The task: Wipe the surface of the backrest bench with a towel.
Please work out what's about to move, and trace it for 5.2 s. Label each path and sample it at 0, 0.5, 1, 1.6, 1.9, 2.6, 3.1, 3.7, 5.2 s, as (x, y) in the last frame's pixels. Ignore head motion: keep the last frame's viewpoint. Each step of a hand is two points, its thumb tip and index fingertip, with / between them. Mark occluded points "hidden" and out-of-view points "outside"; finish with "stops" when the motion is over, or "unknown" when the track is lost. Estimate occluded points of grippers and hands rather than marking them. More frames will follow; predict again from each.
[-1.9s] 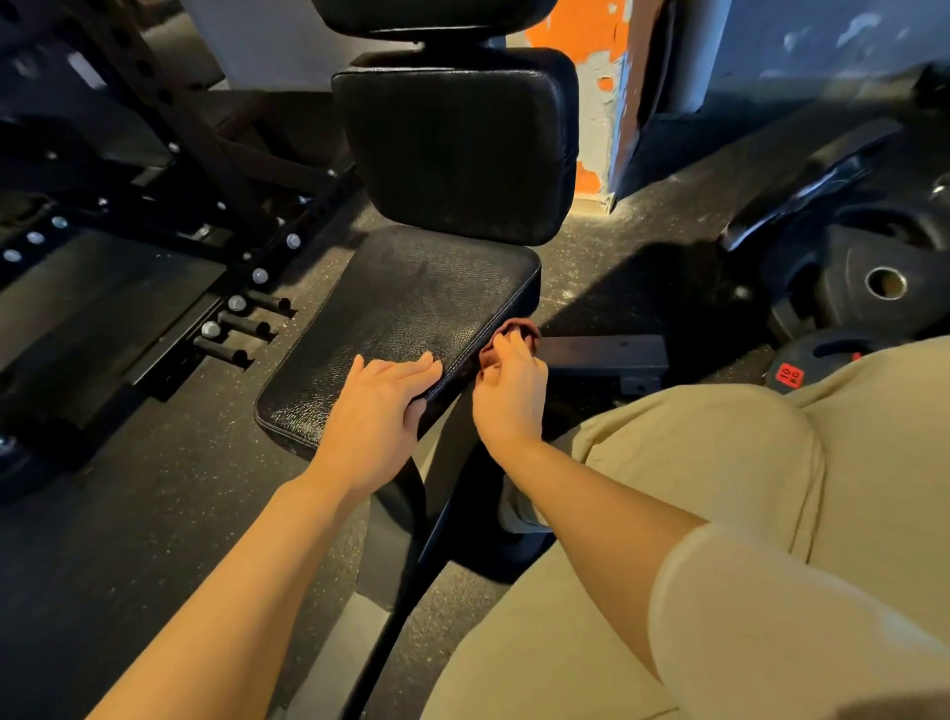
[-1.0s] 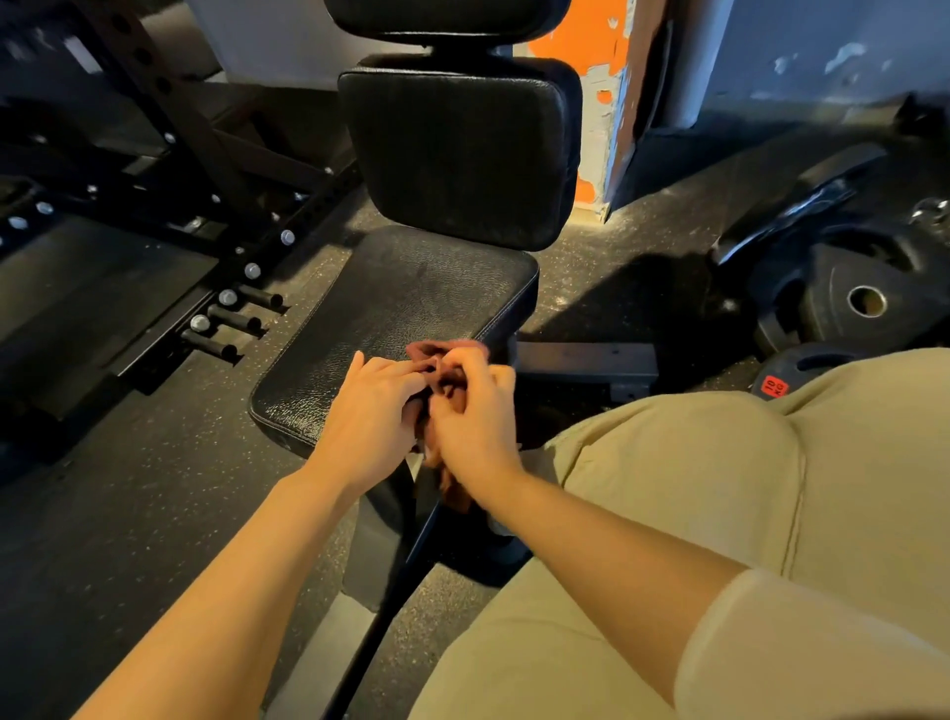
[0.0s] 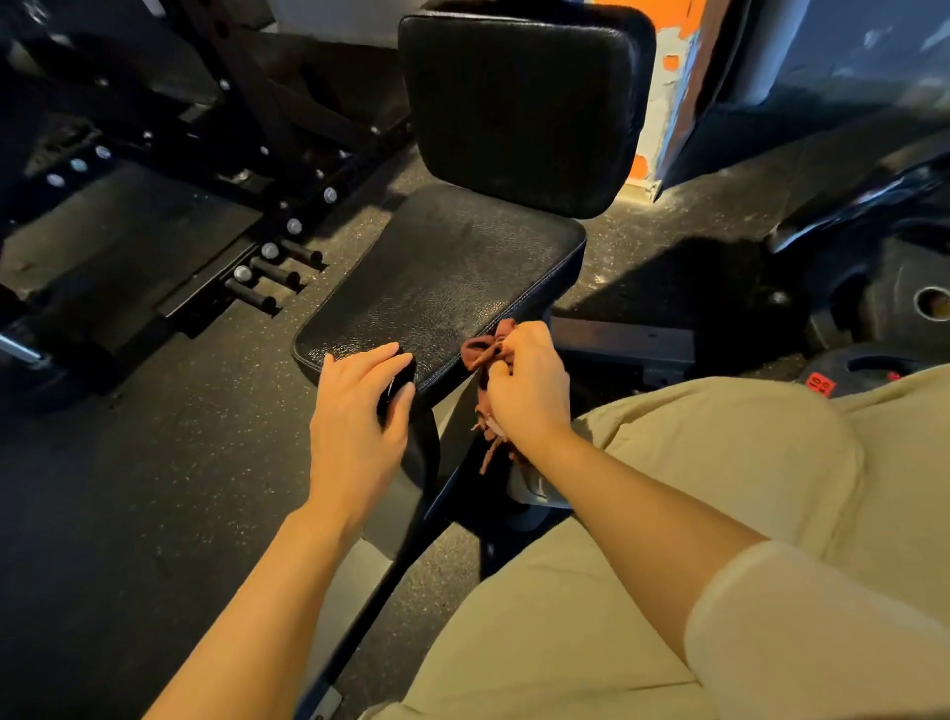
reddish-brown towel: (487, 374) (498, 364) (466, 425) (404, 470) (336, 458) (405, 468) (394, 459) (355, 407) (369, 427)
left hand: (405, 386)/(407, 354) (399, 406)/(404, 363) (404, 408)/(413, 361) (389, 447)/(359, 400) (338, 443)/(298, 428) (364, 448)/(358, 450) (345, 436)/(339, 436) (360, 404)/(341, 397) (357, 413)/(345, 411)
right hand: (507, 356)/(504, 349) (517, 338)/(519, 323) (467, 384)/(466, 375) (405, 428)/(370, 408) (450, 379)/(427, 335) (450, 394)/(427, 348) (452, 393)/(428, 350) (445, 398)/(425, 349) (433, 404)/(400, 357)

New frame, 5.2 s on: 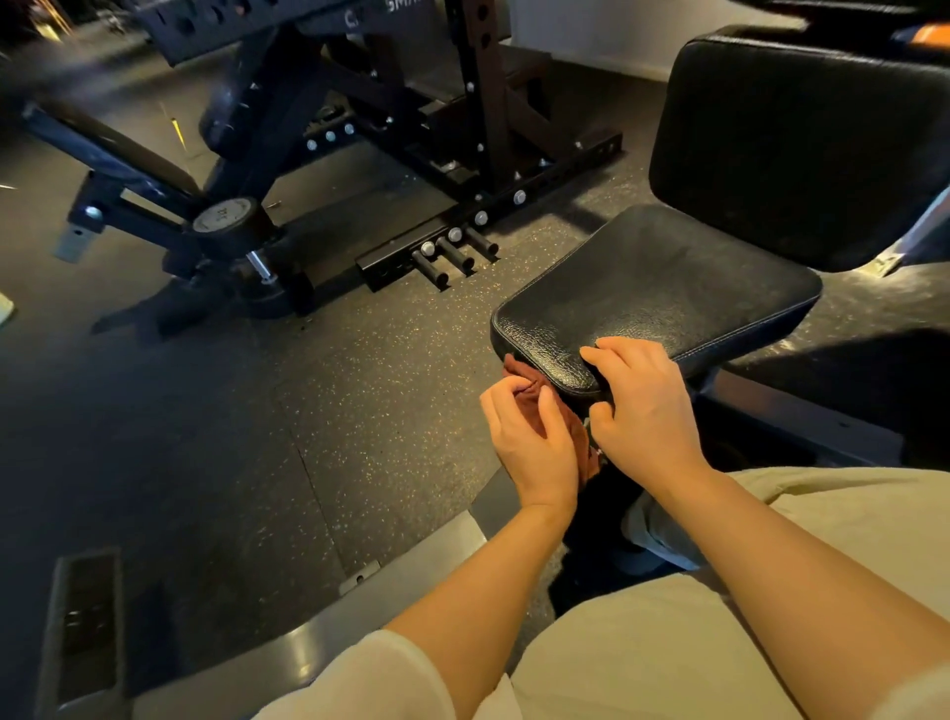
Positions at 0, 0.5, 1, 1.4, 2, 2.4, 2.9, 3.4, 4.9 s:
reddish-brown towel: (546, 408) (546, 410) (532, 398) (542, 417) (506, 376) (516, 382) (517, 379) (482, 383) (678, 440)
left hand: (538, 392)/(531, 386) (527, 400)/(520, 380) (514, 380)/(509, 365) (522, 397)/(519, 387) (484, 353)/(484, 341) (490, 356)/(489, 343) (493, 343)/(492, 336) (455, 356)/(454, 352) (673, 455)/(658, 390)
right hand: (608, 408)/(591, 355) (610, 410)/(591, 355) (581, 392)/(580, 341) (570, 380)/(574, 346) (568, 379)/(573, 344) (569, 378)/(574, 343) (571, 379)/(573, 344) (571, 380)/(573, 343) (684, 397)/(667, 425)

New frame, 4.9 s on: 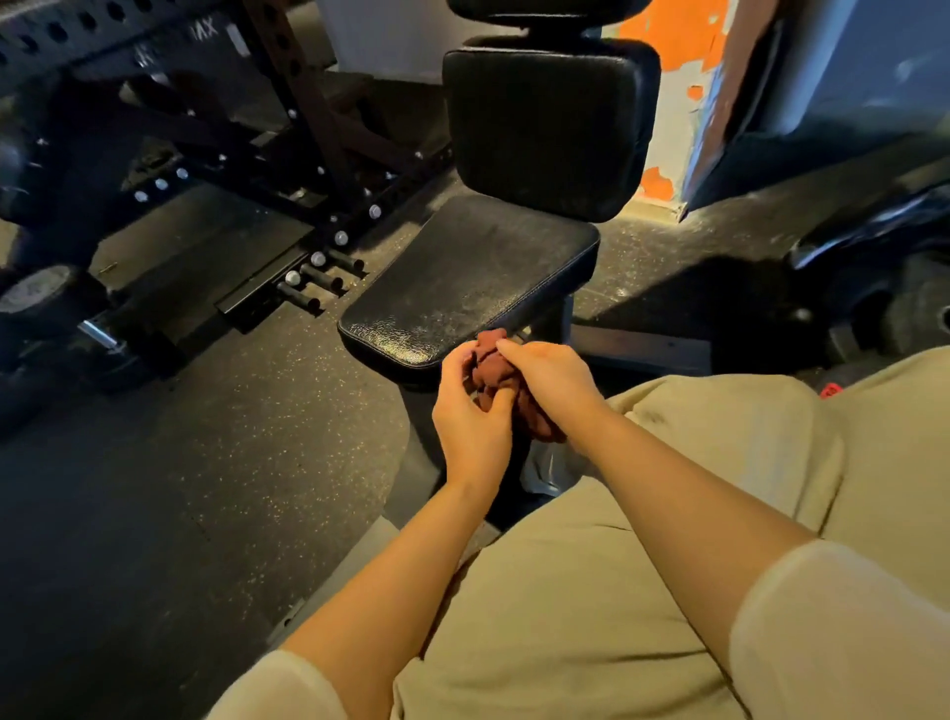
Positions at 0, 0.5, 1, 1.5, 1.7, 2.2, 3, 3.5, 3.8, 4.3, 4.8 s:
reddish-brown towel: (505, 382) (501, 348) (423, 372) (220, 209) (277, 241) (316, 327) (362, 298) (212, 93) outside outside outside
left hand: (505, 396)/(479, 345) (432, 349)/(443, 321) (389, 336)/(410, 321) (198, 201)/(193, 153) (261, 227)/(270, 189) (311, 323)/(311, 299) (366, 290)/(371, 286) (150, 108)/(165, 70) outside outside outside
right hand: (499, 345)/(493, 372) (504, 342)/(494, 326) (436, 358)/(419, 345) (321, 167)/(310, 175) (367, 276)/(377, 283) (352, 347)/(350, 310) (372, 355)/(362, 315) (250, 69)/(245, 64) outside outside outside

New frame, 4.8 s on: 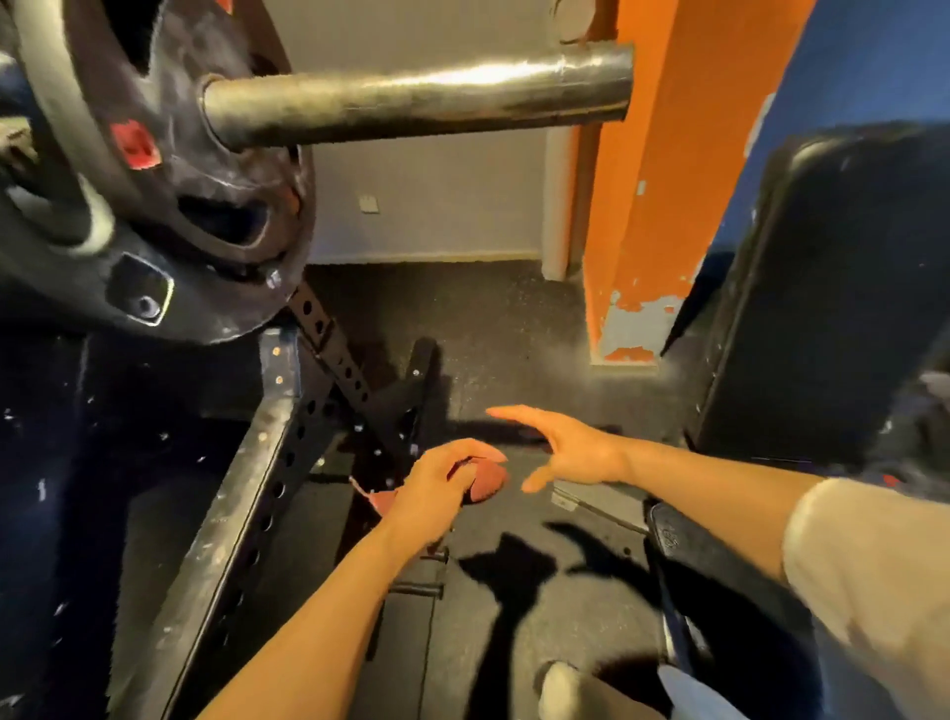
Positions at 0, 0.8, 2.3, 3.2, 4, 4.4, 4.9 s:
reddish-brown towel: (472, 481) (669, 628) (644, 514) (665, 461) (639, 464) (640, 496) (633, 495)
left hand: (474, 468)/(507, 460) (661, 611)/(692, 573) (642, 484)/(646, 488) (661, 463)/(665, 466) (639, 443)/(645, 436) (639, 478)/(640, 472) (640, 473)/(640, 474)
right hand: (523, 493)/(492, 428) (696, 602)/(657, 602) (679, 485)/(688, 449) stops

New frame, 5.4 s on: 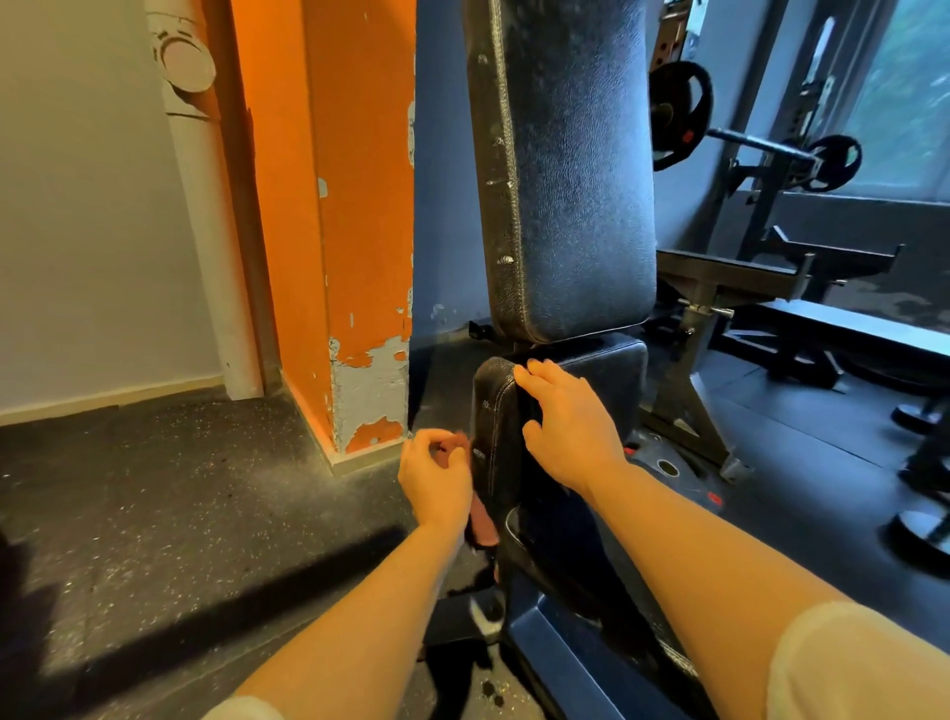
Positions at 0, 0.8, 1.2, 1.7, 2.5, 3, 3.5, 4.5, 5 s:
reddish-brown towel: (472, 490) (475, 463) (472, 478) (472, 519) (479, 461) (485, 503) (487, 477) (482, 463) (482, 486)
left hand: (457, 446)/(460, 437) (463, 412)/(467, 408) (460, 427)/(466, 425) (455, 483)/(462, 478) (478, 465)/(479, 453) (472, 488)/(479, 479) (466, 454)/(475, 446) (471, 444)/(475, 441) (470, 456)/(477, 454)

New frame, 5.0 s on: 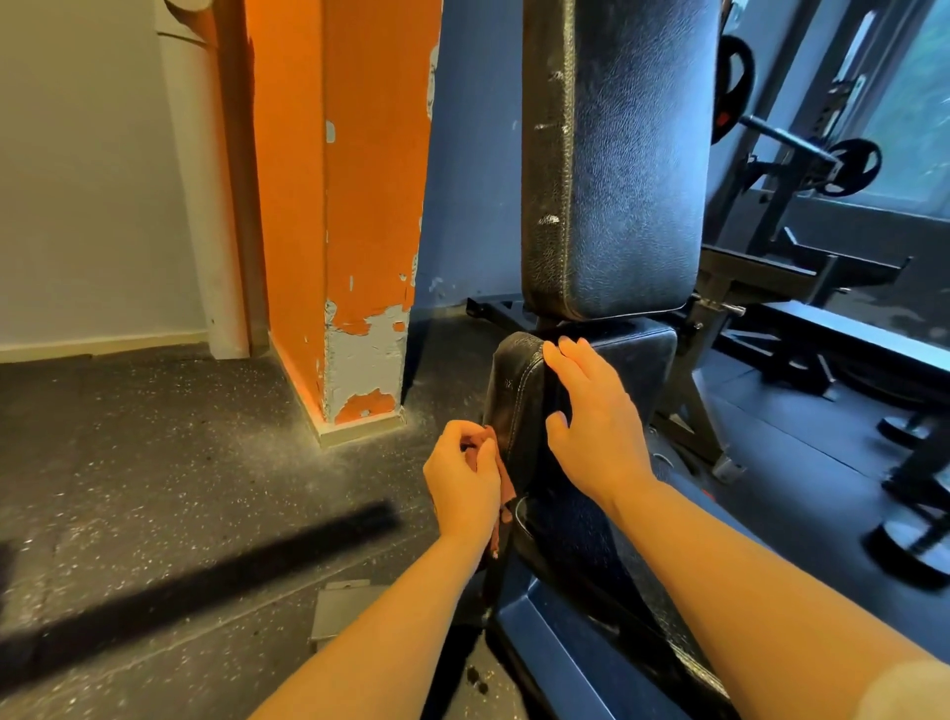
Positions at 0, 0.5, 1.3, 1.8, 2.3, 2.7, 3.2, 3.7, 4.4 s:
reddish-brown towel: (496, 472) (495, 471) (523, 379) (507, 397) (535, 342) (532, 326) (543, 341) (515, 480) (521, 578)
left hand: (484, 439)/(493, 436) (484, 449)/(493, 446) (519, 361)/(521, 353) (505, 379)/(507, 378) (531, 354)/(537, 326) (527, 349)/(535, 324) (537, 392)/(553, 353) (544, 502)/(540, 488) (516, 555)/(517, 548)
right hand: (557, 404)/(552, 335) (559, 405)/(551, 336) (557, 409)/(551, 339) (561, 405)/(553, 336) (560, 409)/(546, 340) (560, 416)/(544, 340) (599, 480)/(590, 438) (597, 528)/(595, 518) (595, 536)/(594, 512)

